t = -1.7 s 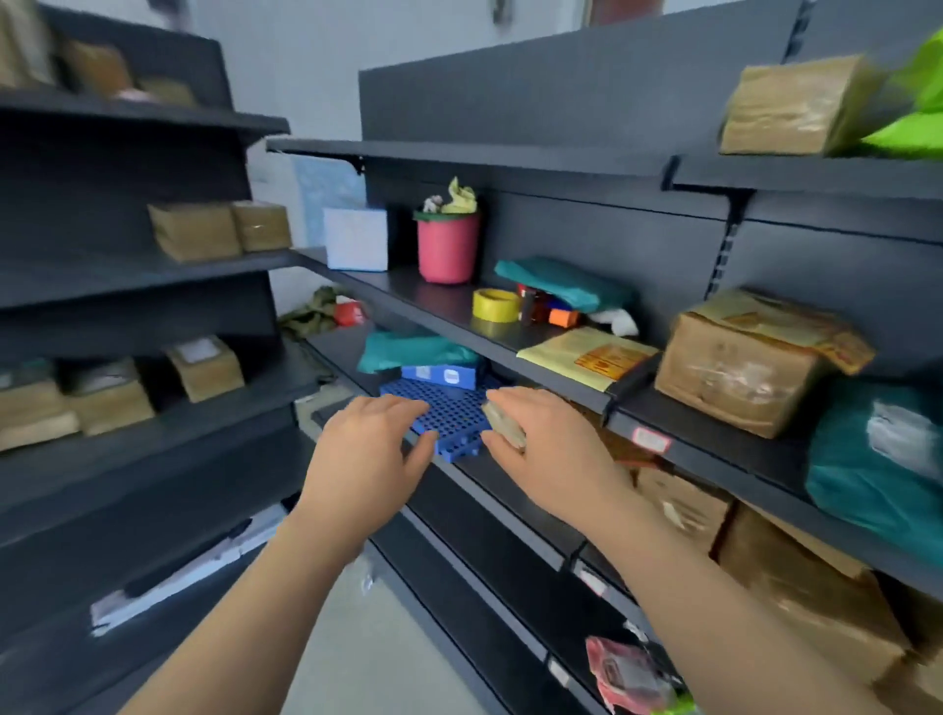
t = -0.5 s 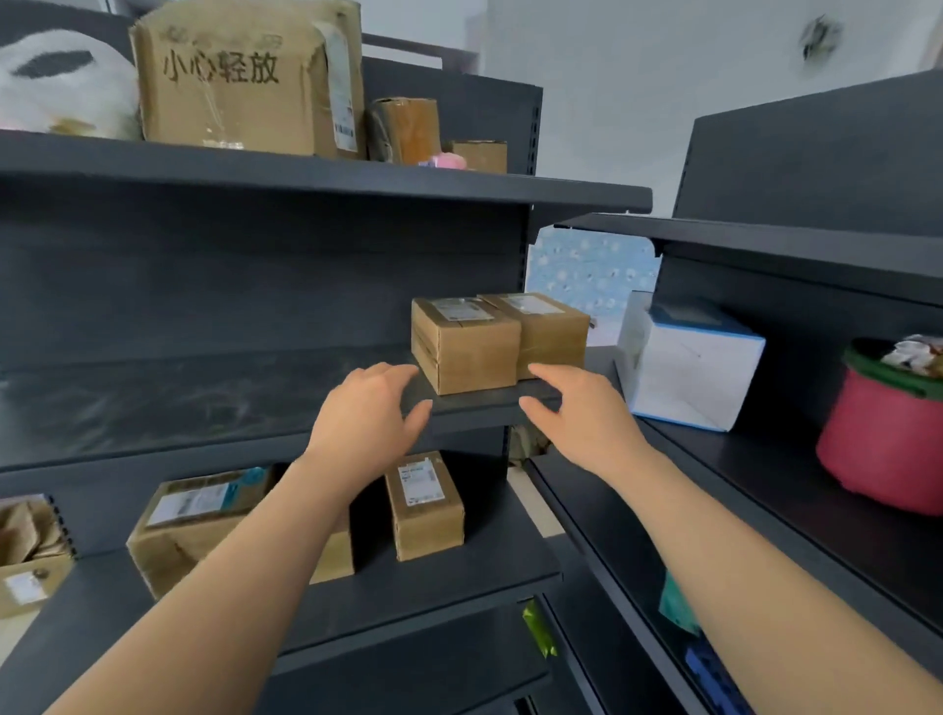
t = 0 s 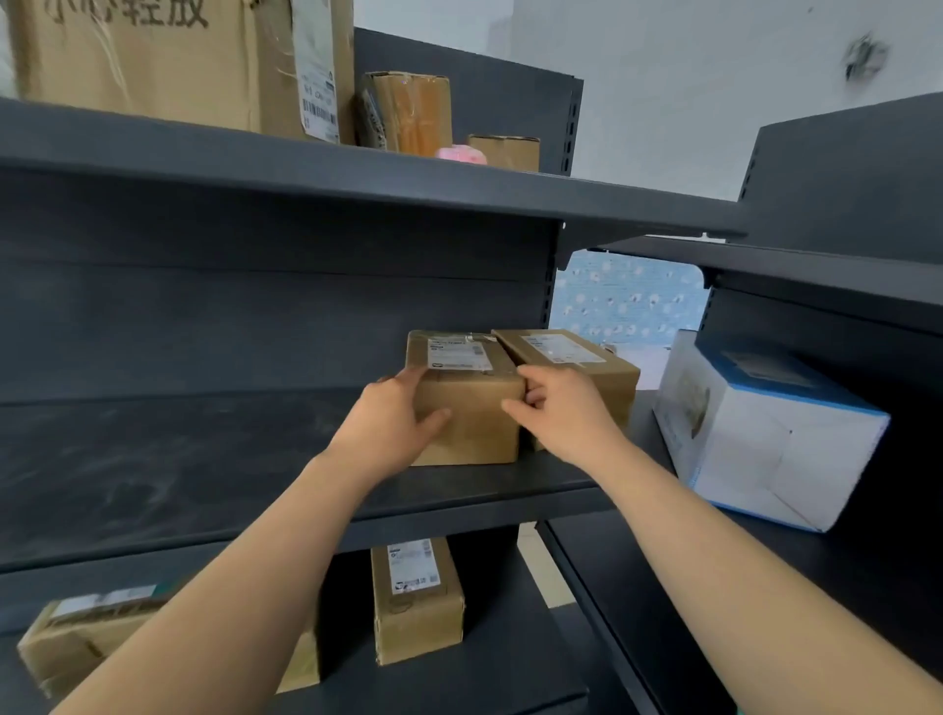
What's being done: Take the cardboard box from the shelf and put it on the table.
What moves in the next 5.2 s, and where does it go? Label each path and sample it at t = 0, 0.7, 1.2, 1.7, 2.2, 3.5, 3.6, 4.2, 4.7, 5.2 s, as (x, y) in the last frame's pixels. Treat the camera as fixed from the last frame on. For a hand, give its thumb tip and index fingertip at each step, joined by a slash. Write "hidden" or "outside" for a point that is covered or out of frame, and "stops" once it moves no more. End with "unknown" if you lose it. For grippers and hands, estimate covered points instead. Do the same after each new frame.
cardboard box with white shipping label and black handwriting: (463, 395) (426, 394) (571, 637) hidden hidden hidden hidden hidden hidden hidden
left hand: (447, 408)/(427, 361) (384, 417)/(377, 368) outside/(468, 550) unknown
right hand: (503, 400)/(517, 360) (452, 421)/(473, 383) outside/(734, 709) unknown

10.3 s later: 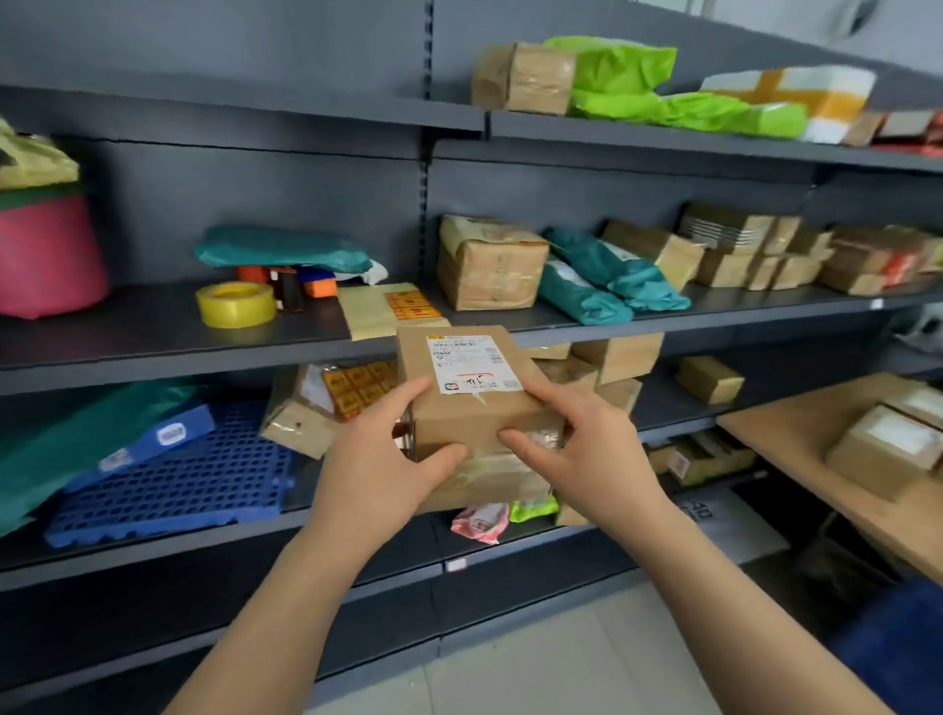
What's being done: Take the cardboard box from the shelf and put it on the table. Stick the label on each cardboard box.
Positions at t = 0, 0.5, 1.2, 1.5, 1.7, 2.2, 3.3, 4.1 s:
cardboard box with red-marked shipping label: (474, 413) (761, 433) outside outside outside outside outside outside
left hand: (469, 448)/(433, 367) (761, 453)/(738, 387) outside outside outside outside outside outside
right hand: (503, 435)/(518, 374) (798, 452)/(817, 411) outside outside outside outside outside outside

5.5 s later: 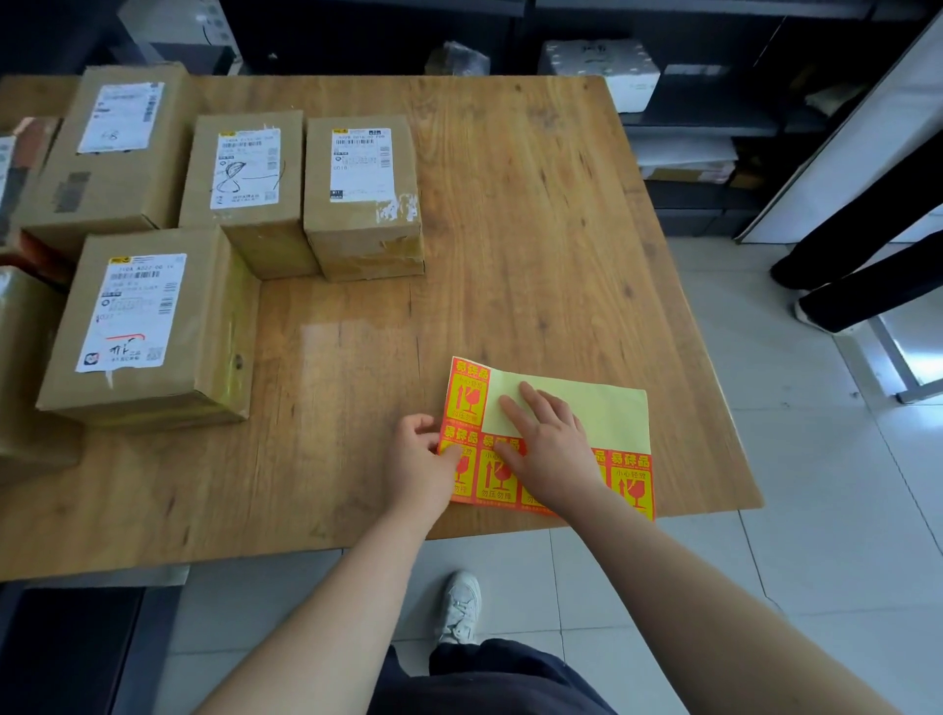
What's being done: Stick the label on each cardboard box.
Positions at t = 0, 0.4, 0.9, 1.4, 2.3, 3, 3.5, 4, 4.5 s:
yellow sheet of fragile stickers: (548, 442) (547, 447) (550, 456) (552, 471) (523, 456) (537, 451) stops
red and yellow fragile sticker: (467, 392) (471, 392) (469, 401) (472, 406) (524, 372) (391, 379) (216, 371) (149, 370) (187, 351)
left hand: (459, 441)/(438, 417) (455, 440)/(453, 425) (457, 446)/(463, 431) (452, 446)/(458, 429) (419, 437)/(429, 427) (368, 391)/(375, 409) (164, 378)/(174, 394) (90, 367)/(98, 387) (141, 347)/(132, 367)
right hand: (496, 437)/(504, 390) (476, 431)/(471, 401) (465, 440)/(460, 428) (478, 419)/(476, 418) (548, 372)/(543, 373) (396, 419)/(403, 402) (226, 369)/(234, 380) (151, 365)/(146, 390) (189, 341)/(193, 361)

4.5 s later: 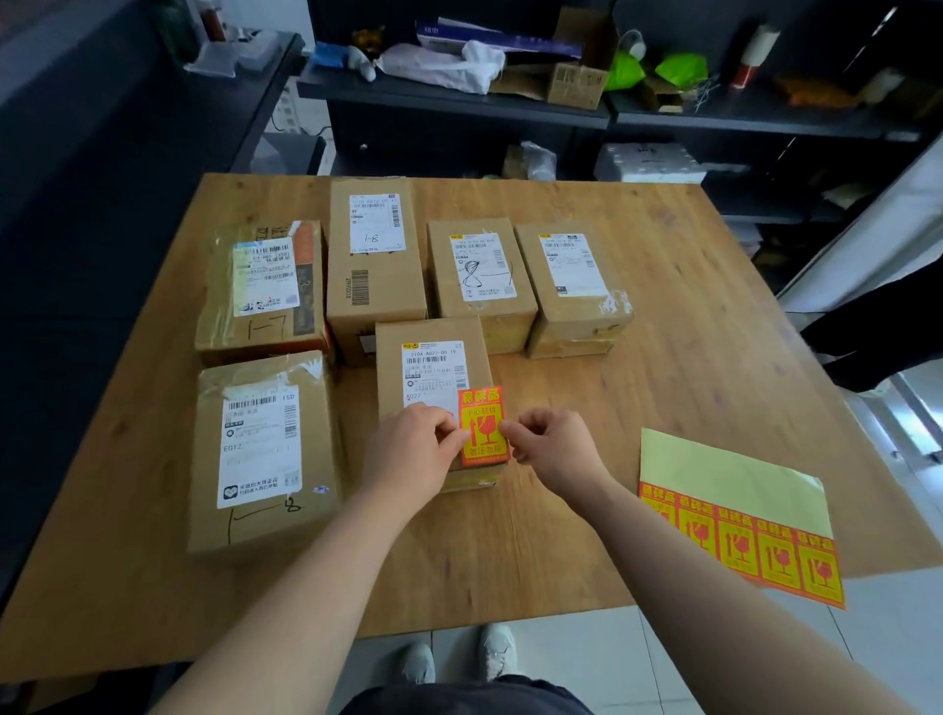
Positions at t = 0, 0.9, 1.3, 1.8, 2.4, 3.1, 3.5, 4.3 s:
left hand: (469, 424)/(455, 441) (469, 423)/(453, 437) (469, 423)/(452, 437) (469, 430)/(454, 436) (458, 449)/(464, 417) (463, 438)/(451, 384) (442, 435)/(425, 385) (435, 437)/(424, 386)
right hand: (501, 419)/(501, 436) (501, 423)/(502, 434) (499, 425)/(502, 435) (496, 428)/(500, 432) (493, 437)/(486, 419) (493, 433)/(490, 380) (480, 453)/(459, 408) (496, 464)/(475, 417)

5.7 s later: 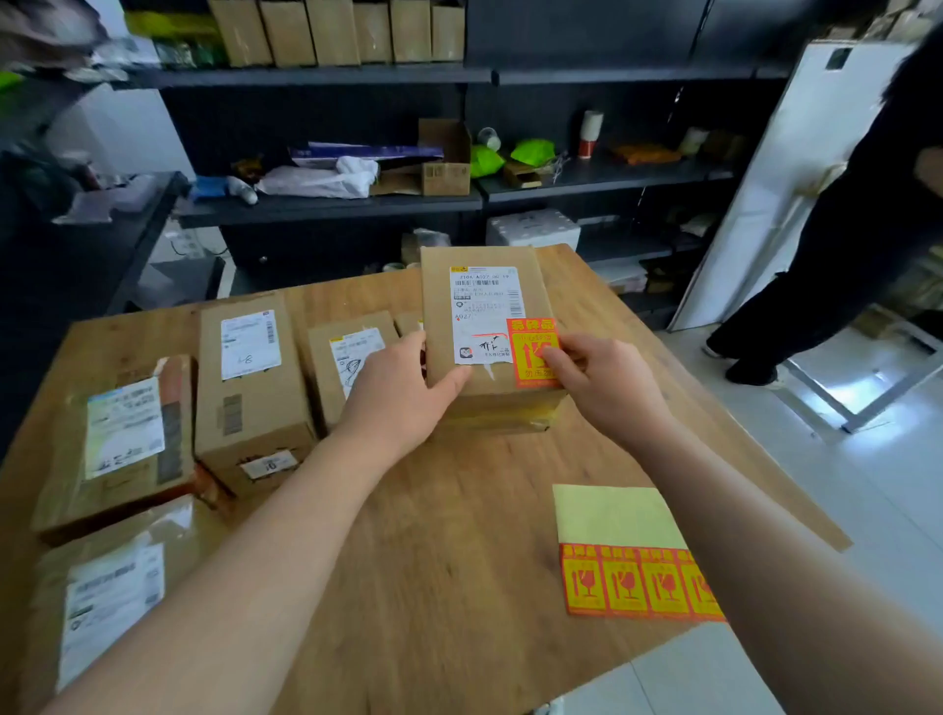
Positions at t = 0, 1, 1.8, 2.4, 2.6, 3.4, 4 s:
cardboard box with red-marked shipping label: (488, 336) (569, 292) stops
small cardboard box with shiny taped corner: (459, 360) (459, 360) (462, 356) (495, 388) (496, 428) (476, 469) (476, 469)
yellow sheet of fragile stickers: (631, 553) (631, 553) (631, 553) (631, 553) (631, 553) (631, 553) (678, 546)
red and yellow fragile sticker: (535, 352) (602, 290) stops
left hand: (471, 365)/(452, 348) (571, 300)/(553, 301) (474, 366)/(436, 355) (499, 426)/(463, 381) (497, 477)/(461, 424) (562, 540)/(551, 501) (692, 579)/(654, 520)
right hand: (546, 345)/(538, 347) (603, 288)/(609, 303) (522, 347)/(521, 336) (539, 416)/(536, 391) (542, 467)/(541, 437) (639, 517)/(623, 483) (738, 562)/(720, 523)

